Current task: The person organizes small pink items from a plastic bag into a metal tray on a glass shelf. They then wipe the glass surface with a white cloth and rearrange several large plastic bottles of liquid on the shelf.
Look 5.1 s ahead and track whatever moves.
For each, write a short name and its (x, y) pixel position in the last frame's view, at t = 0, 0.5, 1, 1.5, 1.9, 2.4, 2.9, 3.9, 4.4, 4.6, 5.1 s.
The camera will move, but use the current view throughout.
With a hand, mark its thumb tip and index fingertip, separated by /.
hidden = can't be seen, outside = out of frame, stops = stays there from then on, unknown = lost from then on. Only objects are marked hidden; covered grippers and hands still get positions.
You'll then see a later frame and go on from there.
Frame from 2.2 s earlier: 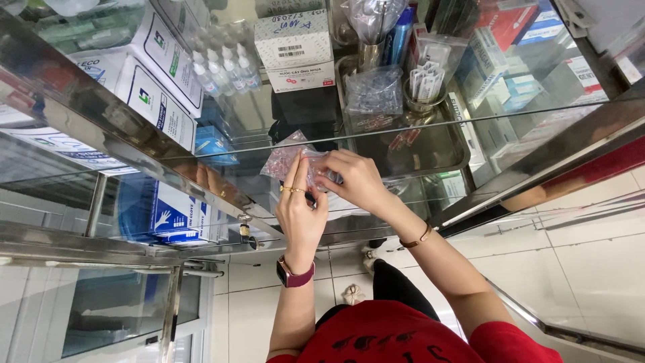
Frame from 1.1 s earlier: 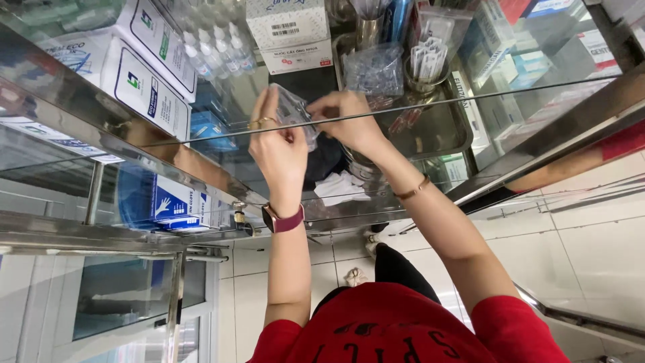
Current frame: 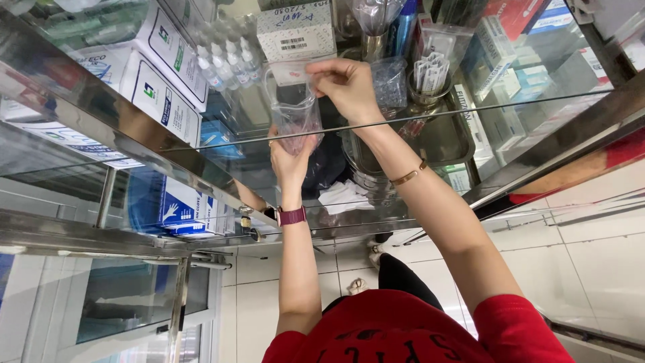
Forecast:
clear zip bag of pink items: (294, 113) (306, 129) (331, 162) (331, 163) (331, 163) (321, 162) (325, 162) (319, 165) (315, 160) (315, 159) (321, 162)
small pink needles, first bunch: (413, 127) (413, 127) (415, 135) (416, 140) (402, 140) (350, 171) hidden hidden hidden hidden hidden
left hand: (312, 137)/(274, 124) (331, 155)/(301, 130) (339, 192)/(346, 183) (340, 194)/(343, 187) (337, 191)/(338, 187) (338, 197)/(340, 192) (335, 197)/(339, 189) stops
right hand: (318, 81)/(309, 69) (333, 111)/(326, 103) (419, 131)/(416, 120) (426, 138)/(422, 128) (415, 154)/(414, 142) (358, 185)/(352, 175) (375, 167)/(380, 167) (367, 190)/(369, 180) (347, 184)/(355, 183) (342, 182)/(348, 178) (407, 123)/(404, 115)

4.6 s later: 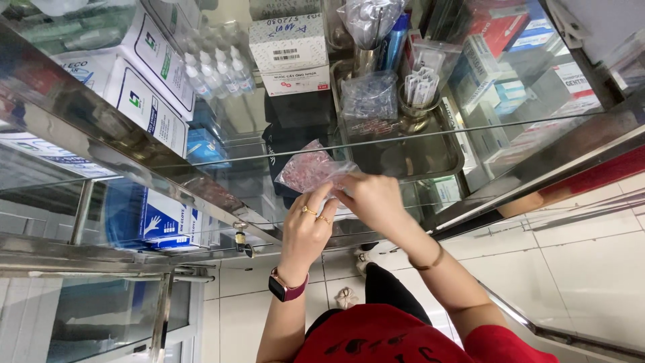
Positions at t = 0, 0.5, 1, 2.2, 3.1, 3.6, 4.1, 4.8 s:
clear zip bag of pink items: (311, 169) (318, 173) (320, 173) (318, 176) (312, 174) (310, 173) (315, 145) (313, 156)
small pink needles, second bunch: (371, 128) (371, 128) (371, 128) (368, 126) (342, 189) hidden hidden hidden
left hand: (329, 208)/(334, 198) (331, 205)/(333, 198) (331, 203)/(331, 199) (332, 204)/(330, 200) (328, 203)/(329, 198) (323, 202)/(326, 194) (299, 168)/(307, 157) (313, 170)/(281, 145)
right hand: (338, 192)/(344, 188) (401, 132)/(397, 124) (395, 150)/(401, 146) (374, 132)/(364, 126) (350, 204)/(345, 195) (342, 190)/(336, 179) (342, 144)/(346, 134) (322, 139)/(323, 131)

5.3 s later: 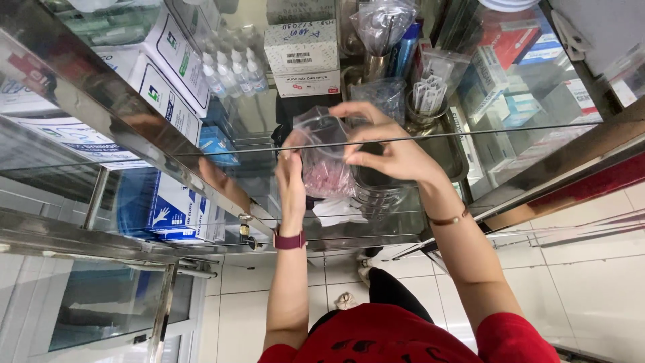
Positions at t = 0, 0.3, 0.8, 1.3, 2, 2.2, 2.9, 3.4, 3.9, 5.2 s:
clear zip bag of pink items: (324, 159) (329, 165) (327, 172) (329, 188) (333, 184) stops
left hand: (295, 154)/(297, 134) (300, 137)/(304, 132) (285, 147)/(287, 148) (293, 152)/(294, 153) (293, 150)/(293, 153) (293, 148)/(293, 150) (294, 147)/(294, 148) (293, 147)/(294, 148) (293, 147)/(295, 148) (301, 148)/(300, 155)
right hand: (347, 164)/(348, 157) (357, 152)/(364, 141) (354, 148)/(362, 141) (306, 155)/(311, 145) (307, 156)/(313, 148) (314, 154)/(320, 148) (311, 154)/(314, 146) (320, 155)/(324, 146) (333, 154)/(337, 146) (330, 156)/(337, 149)

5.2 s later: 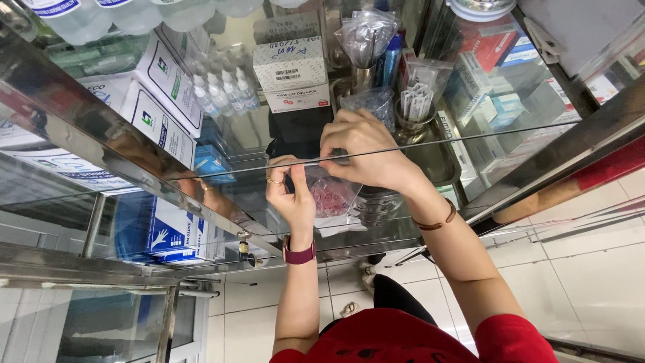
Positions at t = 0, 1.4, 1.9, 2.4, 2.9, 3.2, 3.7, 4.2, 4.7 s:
clear zip bag of pink items: (331, 192) (328, 190) (327, 185) (325, 185) (321, 181) (331, 198) (352, 166) (377, 124) (359, 130)
left hand: (299, 161)/(298, 167) (289, 167)/(293, 166) (321, 179)/(322, 188) (317, 181)/(320, 192) (312, 189)/(288, 166) (311, 187)/(317, 179) (362, 186)/(336, 164) (384, 133)/(356, 126) (350, 221)/(345, 211)
right hand: (328, 167)/(334, 160) (345, 187)/(347, 164) (339, 172)/(333, 177) (336, 168)/(331, 176) (319, 235)/(317, 189) (345, 221)/(330, 173) (363, 181)/(370, 145) (384, 126)/(393, 128) (395, 210)/(395, 202)

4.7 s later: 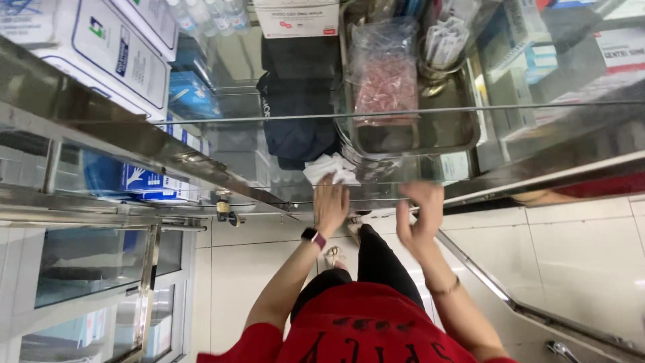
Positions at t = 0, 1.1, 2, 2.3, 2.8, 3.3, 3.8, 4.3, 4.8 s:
white cloth: (331, 169) (305, 180) (207, 109) (264, 132) (192, 165) (280, 200) (122, 201) (143, 173) (140, 148)
blue and white glove box: (153, 173) (153, 173) (153, 173) (153, 173) (153, 173) (153, 173) (158, 164) (161, 155) (123, 154)
left hand: (346, 191)/(341, 179) (313, 282)/(306, 270) (180, 274)/(186, 269) (180, 266)/(185, 260) (198, 278)/(200, 273) (185, 252)/(180, 245) (166, 181)/(182, 184) (172, 157)/(183, 162) (173, 153)/(108, 170)
right hand: (402, 198)/(404, 190) (331, 193)/(328, 173) (236, 116)/(203, 111) (300, 156)/(277, 139) (230, 174)/(195, 168) (313, 221)/(289, 201) (170, 218)/(126, 196) (178, 189)/(153, 172) (169, 167)/(151, 148)

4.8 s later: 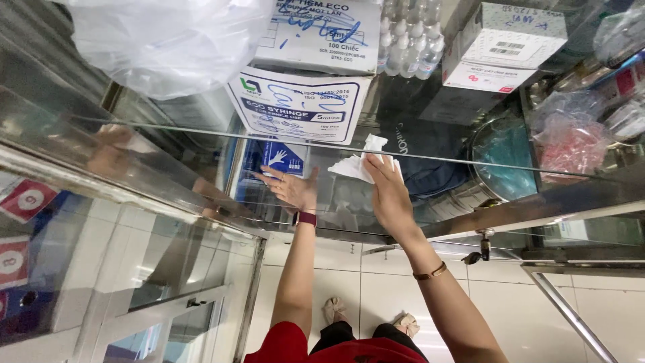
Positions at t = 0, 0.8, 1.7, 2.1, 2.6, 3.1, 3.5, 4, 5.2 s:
white cloth: (365, 161) (351, 164) (363, 241) outside outside outside outside (587, 257) (566, 275)
blue and white glove box: (283, 157) (296, 156) stops
large plastic bottle with green and white label: hidden hidden hidden hidden hidden outside outside (571, 324) (568, 349)
left hand: (316, 165)/(259, 169) (324, 203)/(289, 187) outside outside (498, 296)/(512, 269) outside/(636, 330) outside outside/(570, 296) outside/(575, 309)
right hand: (377, 183)/(366, 162) (361, 201)/(358, 166) (388, 268)/(366, 246) outside unknown

